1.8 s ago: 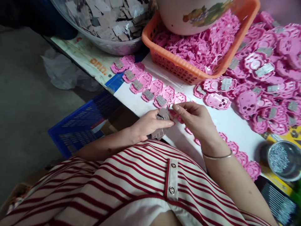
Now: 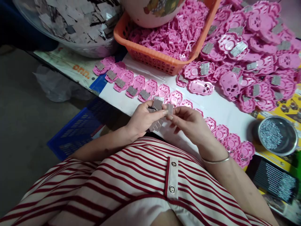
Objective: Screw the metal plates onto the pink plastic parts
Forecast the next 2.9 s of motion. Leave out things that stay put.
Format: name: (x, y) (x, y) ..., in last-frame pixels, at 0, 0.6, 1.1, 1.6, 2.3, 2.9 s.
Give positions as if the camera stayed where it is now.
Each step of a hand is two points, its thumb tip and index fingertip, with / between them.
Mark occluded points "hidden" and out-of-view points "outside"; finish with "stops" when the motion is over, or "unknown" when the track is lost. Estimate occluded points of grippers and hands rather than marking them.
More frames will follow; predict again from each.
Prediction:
stack of grey metal plates: (156, 117) (156, 120) (155, 125) (157, 127) stops
small metal plate: hidden hidden (169, 114) (173, 120) (175, 126) (181, 116)
left hand: (170, 111)/(165, 108) (170, 114)/(165, 112) (172, 122)/(170, 116) (174, 120)/(171, 118) stops
right hand: (168, 112)/(170, 115) (175, 104)/(174, 102) (172, 107)/(173, 109) (175, 115)/(171, 111) (180, 120)/(180, 118) (182, 111)/(183, 117)

